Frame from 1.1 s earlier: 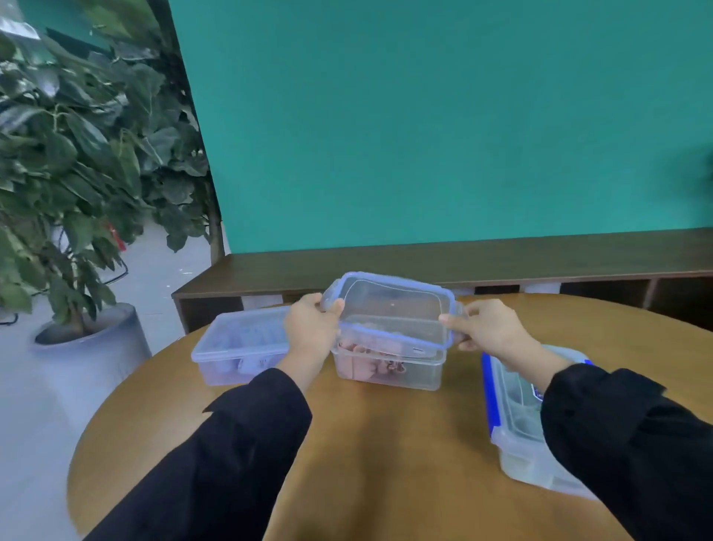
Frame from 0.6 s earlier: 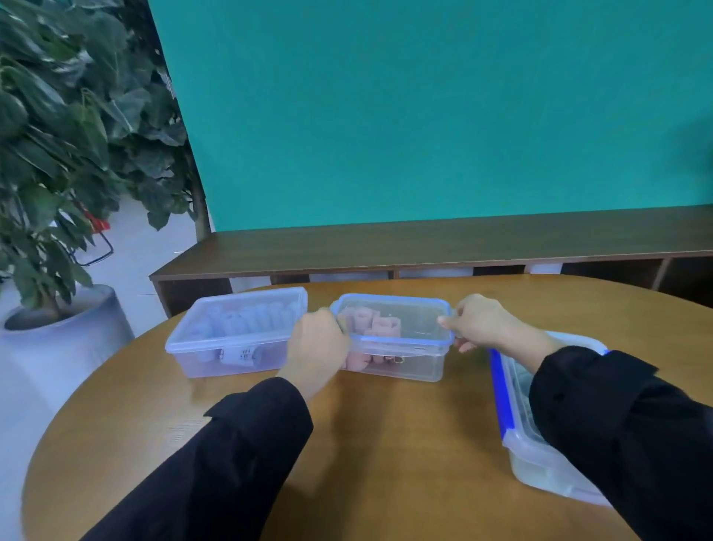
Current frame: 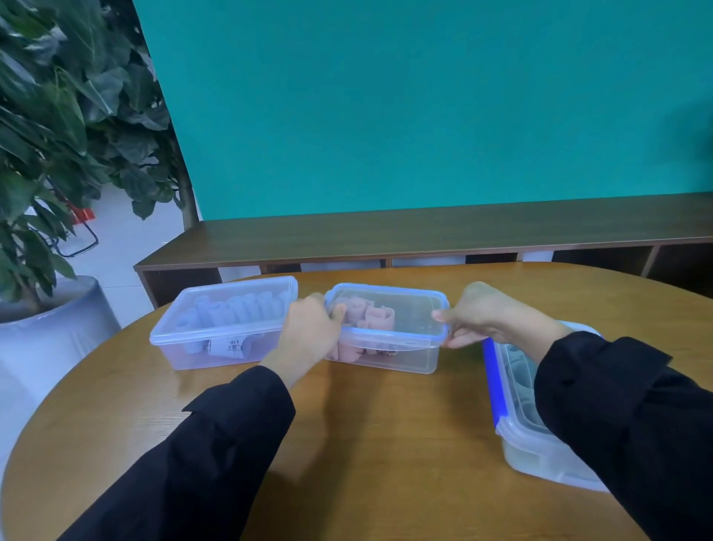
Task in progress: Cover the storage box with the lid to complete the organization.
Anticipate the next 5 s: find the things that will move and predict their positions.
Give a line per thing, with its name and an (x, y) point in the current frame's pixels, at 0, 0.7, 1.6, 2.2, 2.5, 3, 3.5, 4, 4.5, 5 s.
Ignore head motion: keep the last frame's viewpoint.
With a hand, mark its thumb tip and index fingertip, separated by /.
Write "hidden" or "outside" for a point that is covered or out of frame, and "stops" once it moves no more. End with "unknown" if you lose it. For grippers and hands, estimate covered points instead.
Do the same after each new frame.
clear lid with light blue rim: (385, 312) (382, 319) (383, 323) (375, 345) (371, 371) (363, 374) (361, 376) (371, 390) (375, 405) (376, 397)
clear storage box with pink rolls: (384, 337) (381, 345) (381, 348) (376, 372) (371, 405) (364, 417) (361, 415) (371, 429) (375, 449) (374, 435)
left hand: (337, 302)/(324, 314) (327, 310)/(321, 323) (352, 311)/(325, 325) (340, 334)/(319, 338) (338, 366)/(313, 340) (317, 420)/(319, 406) (327, 412)/(323, 404) (308, 399)/(313, 379) (333, 409)/(319, 375) (360, 411)/(333, 368)
right hand: (432, 317)/(448, 320) (430, 345)/(435, 335) (420, 350)/(441, 335) (430, 357)/(437, 354) (421, 408)/(427, 401) (410, 389)/(427, 392) (414, 396)/(420, 399) (387, 434)/(393, 439) (391, 410)/(464, 344) (395, 442)/(418, 363)

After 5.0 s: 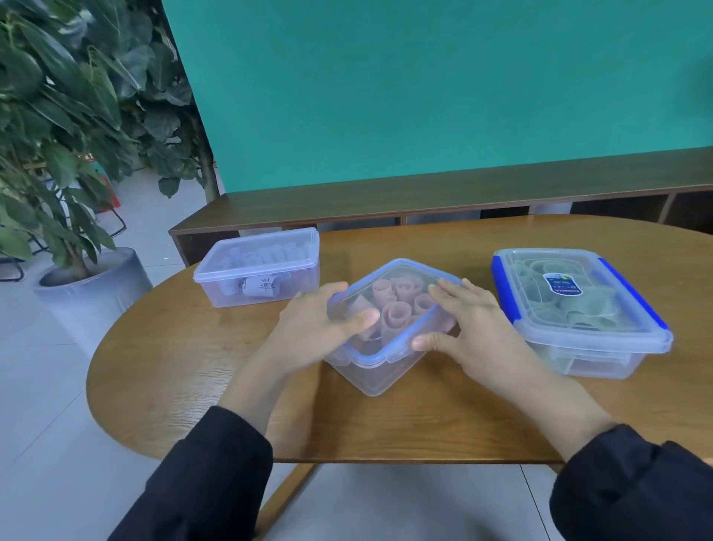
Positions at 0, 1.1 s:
clear lid with light blue rim: (392, 308) (373, 317)
clear storage box with pink rolls: (391, 332) (375, 344)
left hand: (379, 312)/(354, 290) (309, 309)/(288, 349)
right hand: (409, 341)/(429, 283) (420, 301)/(427, 301)

